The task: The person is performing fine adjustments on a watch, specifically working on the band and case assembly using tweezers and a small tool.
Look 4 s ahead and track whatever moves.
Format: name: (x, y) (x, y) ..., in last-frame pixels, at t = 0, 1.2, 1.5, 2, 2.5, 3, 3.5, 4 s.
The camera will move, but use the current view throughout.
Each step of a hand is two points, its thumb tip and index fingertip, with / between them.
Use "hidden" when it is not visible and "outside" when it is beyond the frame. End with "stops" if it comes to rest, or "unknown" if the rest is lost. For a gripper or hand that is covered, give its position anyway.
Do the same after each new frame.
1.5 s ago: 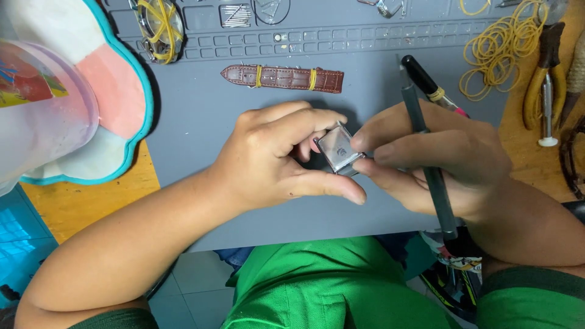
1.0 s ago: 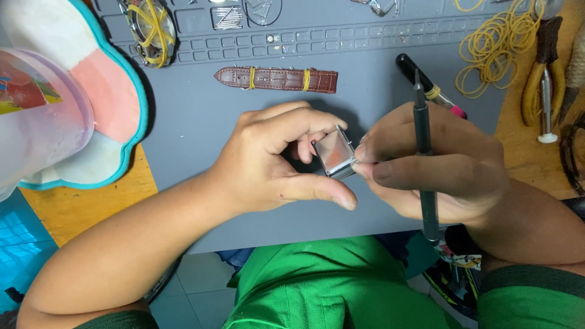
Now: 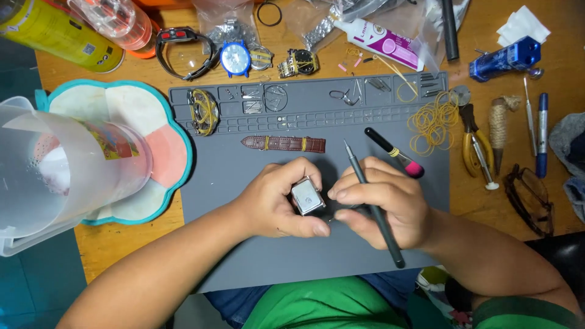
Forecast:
rectangular silver watch case: (307, 196) (305, 188) (309, 191) (309, 189) (309, 186) (313, 182) (314, 176) (308, 182)
dark gray precision screwdriver: (375, 207) (347, 202) (349, 204) (349, 203) (348, 202) (346, 198) (341, 193) (325, 192)
rectangular steel watch back cover: (307, 196) (305, 187) (309, 190) (309, 189) (309, 185) (313, 182) hidden hidden
left hand: (326, 233)/(315, 189) (327, 198)/(310, 180) (328, 200)/(315, 180) (324, 199)/(314, 178) (326, 189)/(314, 174) (326, 180)/(297, 173) (328, 178)/(291, 178) (327, 187)/(284, 186)
right hand: (338, 210)/(338, 200) (372, 212)/(341, 188) (378, 213)/(344, 192) (375, 212)/(345, 193) (373, 215)/(341, 191) (374, 213)/(337, 189) (358, 211)/(337, 183) (350, 212)/(334, 191)

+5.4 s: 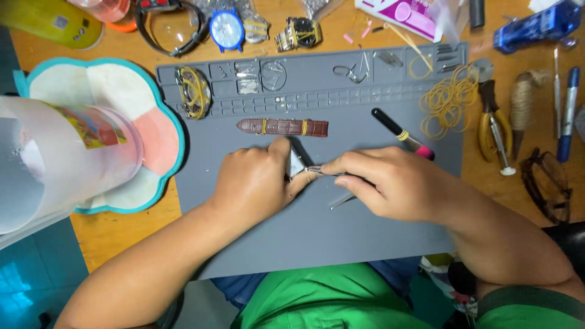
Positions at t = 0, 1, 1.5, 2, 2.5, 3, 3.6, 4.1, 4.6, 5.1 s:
rectangular silver watch case: (296, 163) (289, 155) (287, 152) (287, 151) (288, 151) (286, 155) (288, 157) (288, 157) (288, 156) (290, 160)
rectangular steel watch back cover: (295, 164) (287, 156) (286, 154) (285, 152) (286, 153) (284, 156) (286, 158) stops
left hand: (317, 173)/(276, 159) (303, 168)/(278, 161) (298, 163)/(279, 159) (300, 159)/(280, 157) (302, 161)/(284, 161) (302, 161)/(281, 166) (300, 166)/(280, 174) (306, 168)/(289, 162) (301, 168)/(295, 155) (300, 169)/(296, 156)
right hand: (341, 182)/(325, 171) (331, 174)/(319, 170) (328, 172)/(318, 168) (327, 170)/(316, 162) (329, 168)/(315, 159) (329, 171)/(314, 163) (327, 176)/(310, 167) (327, 170)/(312, 162) (327, 171)/(311, 160) (324, 174)/(309, 167)

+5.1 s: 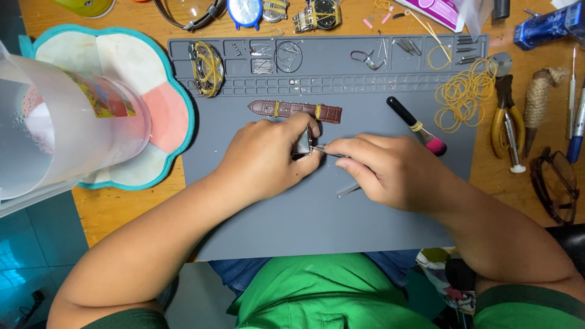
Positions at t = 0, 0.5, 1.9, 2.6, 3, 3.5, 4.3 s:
rectangular silver watch case: (304, 143) (304, 146) (324, 161) (309, 156) (300, 154) stops
dark gray precision screwdriver: (347, 156) (353, 158) (387, 129) (383, 124) (403, 117) (500, 90) (518, 108)
rectangular steel watch back cover: (302, 143) hidden hidden hidden hidden hidden (351, 60)
left hand: (314, 152)/(310, 139) (313, 154)/(311, 140) (320, 174)/(325, 144) (312, 185)/(338, 132) (302, 194)/(325, 131) (354, 68)/(343, 98) (346, 61)/(338, 69)
right hand: (340, 158)/(324, 150) (341, 157)/(324, 148) (362, 129)/(357, 115) (364, 131)/(361, 114) (380, 116)/(374, 103) (463, 92)/(483, 62) (481, 94)/(484, 80)

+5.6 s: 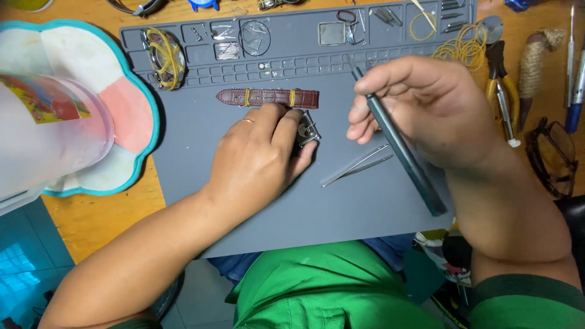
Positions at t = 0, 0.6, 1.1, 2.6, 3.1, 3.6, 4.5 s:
dark gray precision screwdriver: (399, 142) (382, 98) (375, 107) (421, 90) (456, 93) (449, 113) (380, 123)
left hand: (313, 139)/(294, 114) (308, 146)/(290, 116) (306, 146)/(288, 122) (288, 119)/(289, 104) (289, 51)/(284, 52) (262, 60)/(261, 56) (301, 149)/(289, 119)
right hand: (382, 110)/(362, 90) (334, 128)/(328, 119) (328, 128)/(323, 120) (370, 99)/(366, 87) (382, 84)/(385, 67) (378, 96)/(380, 79) (356, 99)/(342, 102)

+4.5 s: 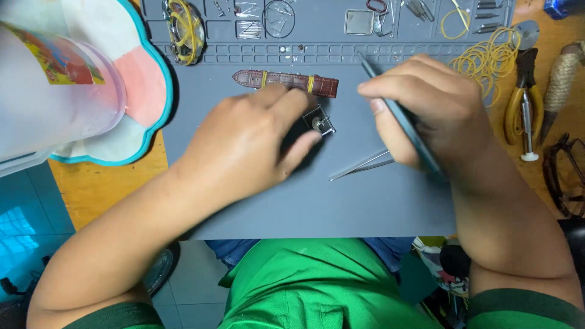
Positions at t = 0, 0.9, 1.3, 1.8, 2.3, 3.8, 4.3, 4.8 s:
rectangular silver watch case: (318, 122) (327, 117) (330, 119) (333, 127) (335, 136) (320, 96) (320, 100) (321, 106)
dark gray precision screwdriver: (402, 119) (374, 114) (389, 85) (389, 85) (389, 85) (410, 140) (437, 138) (420, 153)
left hand: (316, 139)/(307, 107) (327, 135)/(321, 98) (328, 136)/(323, 101) (324, 139)/(332, 110) (323, 149)/(336, 118) (300, 98)/(329, 85) (302, 112)/(322, 84) (302, 111)/(324, 82)
right hand: (380, 92)/(365, 93) (351, 124)/(349, 97) (354, 125)/(351, 124) (349, 128)/(353, 120) (350, 133)/(337, 124) (419, 137)/(406, 109) (394, 136)/(381, 110) (382, 147)/(374, 125)

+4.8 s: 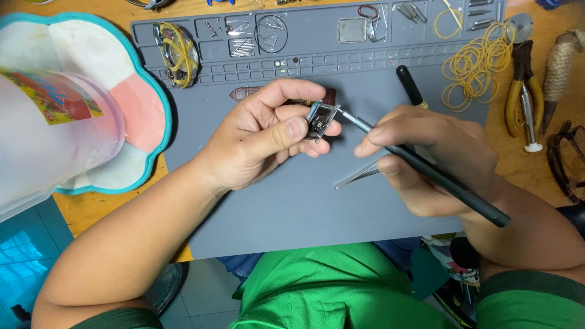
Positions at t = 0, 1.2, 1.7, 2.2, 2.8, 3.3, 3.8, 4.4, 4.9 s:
rectangular silver watch case: (320, 121) (330, 140) (328, 143) (325, 132) (327, 124) (320, 125) stops
dark gray precision screwdriver: (425, 167) (458, 119) (449, 114) (452, 154) (444, 164) (428, 172) (426, 173) stops
left hand: (301, 128)/(320, 96) (311, 139)/(338, 126) (310, 137)/(338, 127) (305, 130)/(332, 115) (307, 123)/(327, 108) (309, 129)/(321, 111) (308, 135)/(323, 118) stops
right hand: (386, 162)/(376, 139) (408, 134)/(378, 123) (403, 129)/(374, 120) (418, 158)/(395, 135) (390, 153)/(370, 141) (381, 163)/(366, 150) (391, 167)/(376, 153) (394, 167)/(374, 153) (387, 161)/(377, 156)

